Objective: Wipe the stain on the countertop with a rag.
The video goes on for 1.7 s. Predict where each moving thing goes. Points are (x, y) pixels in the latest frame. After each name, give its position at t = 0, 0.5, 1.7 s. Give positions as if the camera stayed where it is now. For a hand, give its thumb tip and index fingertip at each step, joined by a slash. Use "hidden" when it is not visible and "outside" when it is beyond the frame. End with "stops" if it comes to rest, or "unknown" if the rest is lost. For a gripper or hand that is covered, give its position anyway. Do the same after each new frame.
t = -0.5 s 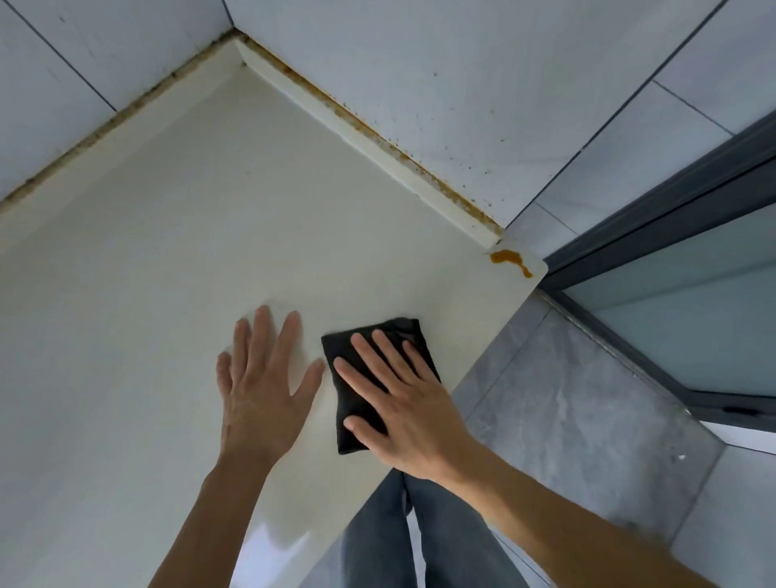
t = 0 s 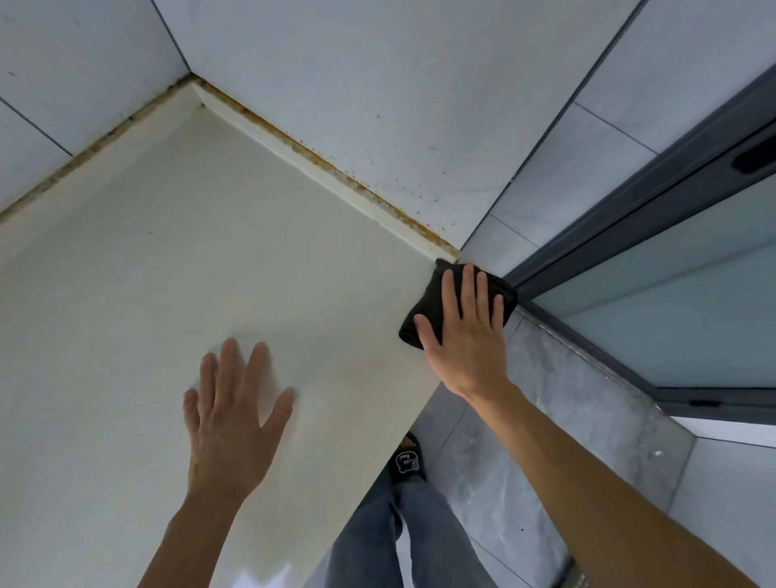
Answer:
black rag: (457, 308) (456, 320) (412, 322)
right hand: (423, 317)/(454, 275) (422, 339)/(437, 292) (381, 344)/(389, 292)

